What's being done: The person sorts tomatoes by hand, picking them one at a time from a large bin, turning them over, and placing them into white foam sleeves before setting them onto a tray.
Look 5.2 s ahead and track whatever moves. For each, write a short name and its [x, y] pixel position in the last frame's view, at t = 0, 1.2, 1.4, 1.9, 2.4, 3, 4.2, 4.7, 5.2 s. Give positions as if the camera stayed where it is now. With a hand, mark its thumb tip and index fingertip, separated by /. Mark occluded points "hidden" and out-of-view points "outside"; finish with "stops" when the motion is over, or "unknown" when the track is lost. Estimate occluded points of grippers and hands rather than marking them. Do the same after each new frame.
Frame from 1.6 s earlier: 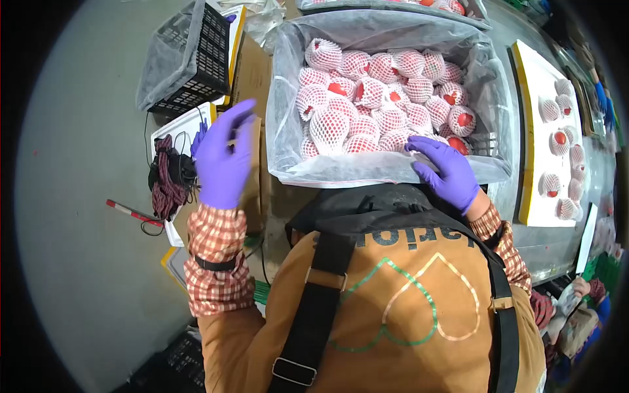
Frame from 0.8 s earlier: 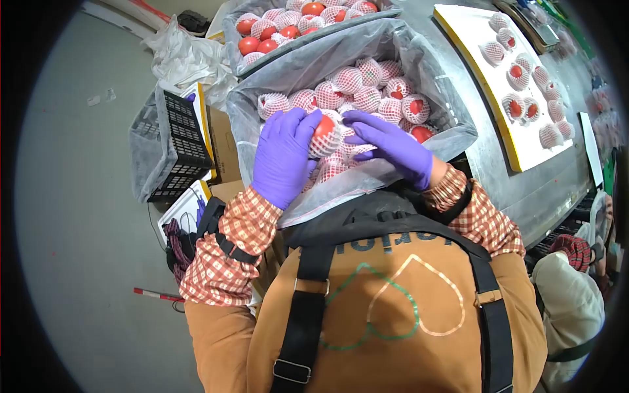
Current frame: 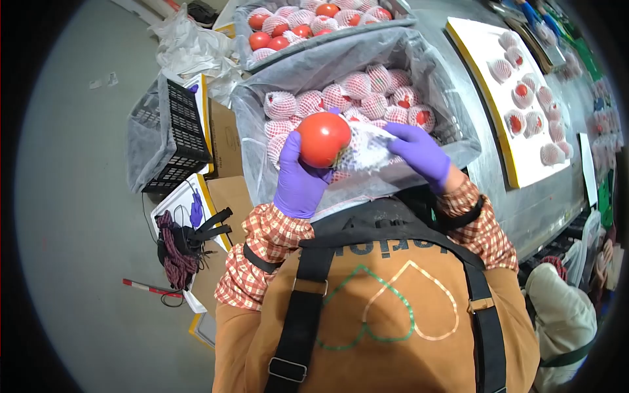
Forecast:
red tomato: [324, 140] [352, 144] [361, 142] [399, 145] [443, 112] [525, 149] stops
white foam net sleeve: [368, 147] [374, 117] [380, 116] [365, 138] [441, 112] hidden [525, 150] stops
red tomato: [280, 148] [280, 148] [280, 148] [280, 148] [280, 148] hidden [362, 134] [348, 139] [367, 139]
white foam net sleeve: [280, 148] [280, 148] [280, 148] [280, 148] [280, 148] hidden [376, 120] [404, 129] [376, 115]
left hand: [296, 133]/[322, 116] [357, 131]/[335, 102] [344, 124]/[338, 104] [377, 145]/[388, 130] [417, 164]/[421, 130] [291, 157]/[283, 139] [357, 138]/[353, 108] [318, 121]/[349, 124] [343, 126]/[368, 124]
right hand: [391, 147]/[376, 136] [354, 167]/[353, 116] [360, 169]/[363, 113] [420, 149]/[399, 139] [449, 125]/[452, 100] [515, 110]/[506, 101] [394, 123]/[390, 105] [426, 132]/[408, 108] [380, 160]/[387, 117]

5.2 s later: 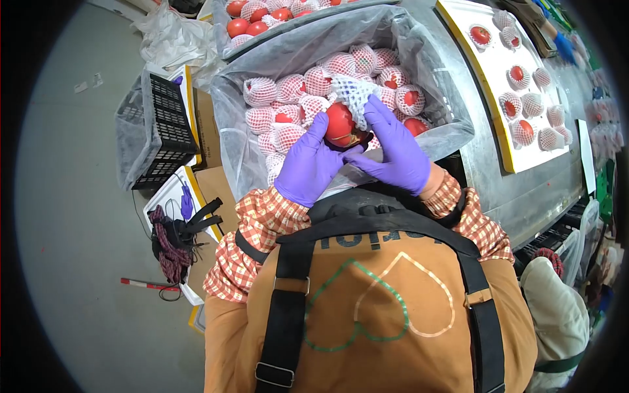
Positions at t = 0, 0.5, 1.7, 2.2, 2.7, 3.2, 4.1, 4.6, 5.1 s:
red tomato: [343, 125] [360, 129] [330, 136] [111, 146] [126, 130] hidden hidden hidden hidden
white foam net sleeve: [356, 97] [368, 100] [334, 135] [112, 145] [126, 130] hidden hidden hidden hidden
red tomato: [259, 91] [259, 91] [259, 91] [259, 91] [259, 91] [273, 95] [316, 110] [282, 115] [308, 127]
white foam net sleeve: [259, 91] [259, 91] [259, 91] [259, 91] [259, 91] [274, 92] [323, 95] [344, 122] [395, 75]
left hand: [317, 112]/[347, 108] [322, 117]/[341, 114] [348, 167]/[312, 101] [120, 141]/[116, 138] [262, 101]/[260, 82] [273, 87]/[272, 84] [323, 141]/[284, 88] [237, 108]/[288, 88] [275, 111]/[315, 104]
right hand: [360, 147]/[364, 99] [361, 159]/[376, 93] [350, 134]/[338, 113] [361, 136]/[352, 116] [367, 137]/[355, 118] [368, 143]/[354, 123] [345, 101]/[328, 94] [386, 111]/[358, 105] [400, 104]/[399, 88]

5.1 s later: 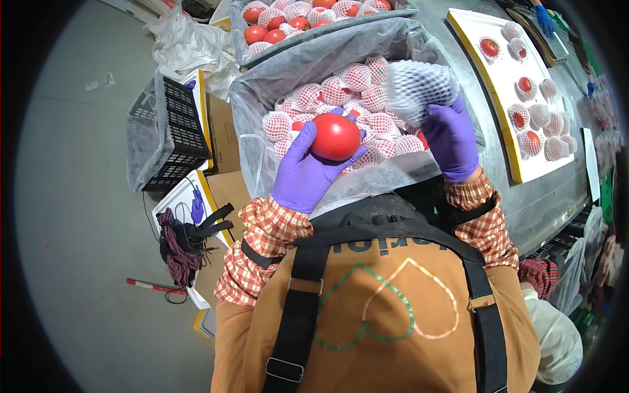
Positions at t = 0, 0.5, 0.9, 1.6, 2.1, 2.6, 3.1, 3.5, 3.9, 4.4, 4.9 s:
red tomato: [334, 137] [365, 131] [392, 134] [450, 107] [505, 51] stops
white foam net sleeve: [420, 90] [379, 101] [368, 127] [450, 107] [505, 51] stops
red tomato: [330, 120] [330, 120] [330, 120] [330, 120] [336, 118] [373, 109] [366, 131] [348, 127] [353, 131] [394, 140] [404, 152]
white foam net sleeve: [331, 120] [331, 120] [331, 120] [331, 120] [336, 118] [374, 108] [384, 111] [396, 141] [412, 109] [391, 117] [381, 147]
left hand: [302, 119]/[339, 114] [328, 124]/[353, 120] [373, 142]/[387, 129] [412, 159]/[421, 120] [341, 130]/[334, 101] [367, 106]/[366, 101] [373, 138]/[354, 104] [310, 110]/[358, 113] [372, 152]/[343, 107] [355, 145]/[334, 107] [377, 146]/[373, 120]
right hand: [420, 117]/[420, 102] [375, 149]/[378, 95] [429, 130]/[402, 117] [473, 107]/[456, 93] [515, 101]/[509, 92] [368, 132]/[386, 81] [402, 112]/[391, 97] [435, 122]/[410, 108] [421, 124]/[417, 103] [405, 148]/[389, 113] [426, 163]/[409, 123]

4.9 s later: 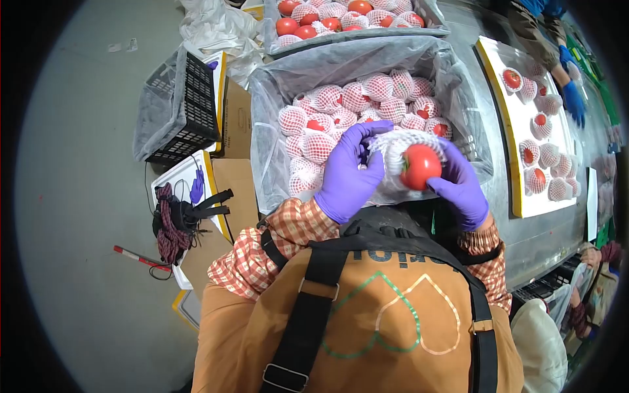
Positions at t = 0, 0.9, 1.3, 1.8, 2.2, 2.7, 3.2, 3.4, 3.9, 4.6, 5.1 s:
red tomato: [420, 166] [533, 106] [519, 94] [519, 94] hidden hidden hidden hidden hidden hidden hidden
white foam net sleeve: [398, 157] [533, 106] [519, 94] [519, 94] hidden hidden hidden hidden hidden hidden hidden
red tomato: [317, 146] [326, 138] [357, 103] [343, 106] [301, 113] [324, 127] [395, 128] [409, 141] [469, 141] [527, 131] [538, 139]
white foam net sleeve: [317, 146] [326, 138] [344, 102] [339, 89] [361, 131] [427, 112] [411, 107] [406, 110] [444, 115] [527, 131] [538, 139]
left hand: [390, 157]/[391, 131] [328, 153]/[328, 128] [361, 137]/[343, 84] [369, 126]/[329, 83] [267, 103]/[317, 90] [314, 124]/[325, 108] [385, 157]/[379, 104] [353, 124]/[333, 87] [383, 132]/[385, 105] [315, 131]/[310, 107] [295, 124]/[291, 110]
right hand: [435, 182]/[425, 140] [541, 116]/[539, 111] [385, 115]/[371, 102] [370, 107]/[369, 88] [419, 130]/[386, 110] [446, 119]/[434, 95] [385, 149]/[385, 119] [418, 158]/[400, 123] [439, 169]/[411, 120] [532, 151]/[528, 143] [426, 159]/[419, 140]

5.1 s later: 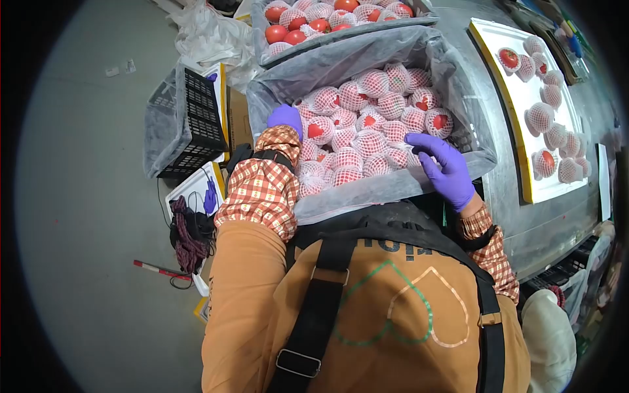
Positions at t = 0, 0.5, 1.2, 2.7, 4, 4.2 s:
red tomato: hidden [337, 119] [356, 141] [394, 138] [414, 142] [382, 140]
white foam net sleeve: hidden [335, 117] [356, 126] [418, 113] [414, 142] [382, 140]
left hand: [296, 130]/[290, 115] [336, 135]/[330, 101] [370, 156]/[346, 118] [363, 135]/[378, 132] [416, 185]/[399, 106] [385, 167]/[369, 111]
right hand: [424, 154]/[414, 136] [402, 144]/[400, 116] [378, 127]/[367, 110] [387, 166]/[409, 110] [423, 145]/[417, 112] [398, 146]/[389, 121]

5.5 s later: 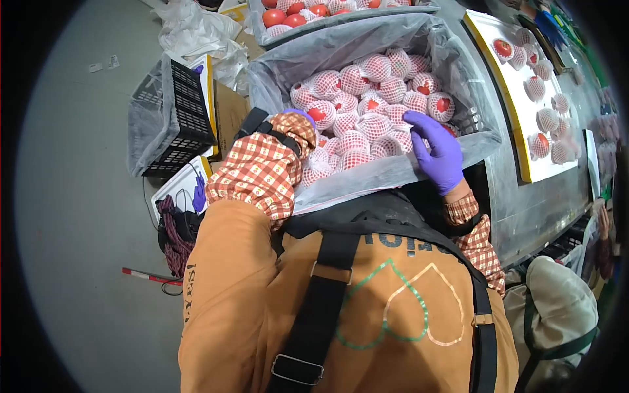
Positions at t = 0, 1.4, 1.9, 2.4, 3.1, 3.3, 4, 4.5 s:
red tomato: hidden hidden [376, 104] [374, 112] [362, 108] [378, 121] [366, 119] [325, 138]
white foam net sleeve: hidden hidden [374, 97] [375, 96] [434, 109] [444, 108] [375, 88] [309, 122]
left hand: [315, 136]/[307, 126] [321, 145]/[307, 130] [381, 103]/[366, 80] [394, 127]/[360, 87] [330, 86]/[378, 86] [372, 101]/[381, 95] [336, 120]/[336, 97] [288, 134]/[284, 112]
right hand: [416, 134]/[412, 117] [425, 134]/[406, 122] [391, 112]/[385, 81] [398, 95]/[393, 81] [469, 93]/[438, 80] [473, 102]/[442, 80] [373, 143]/[374, 84] [336, 142]/[323, 102]

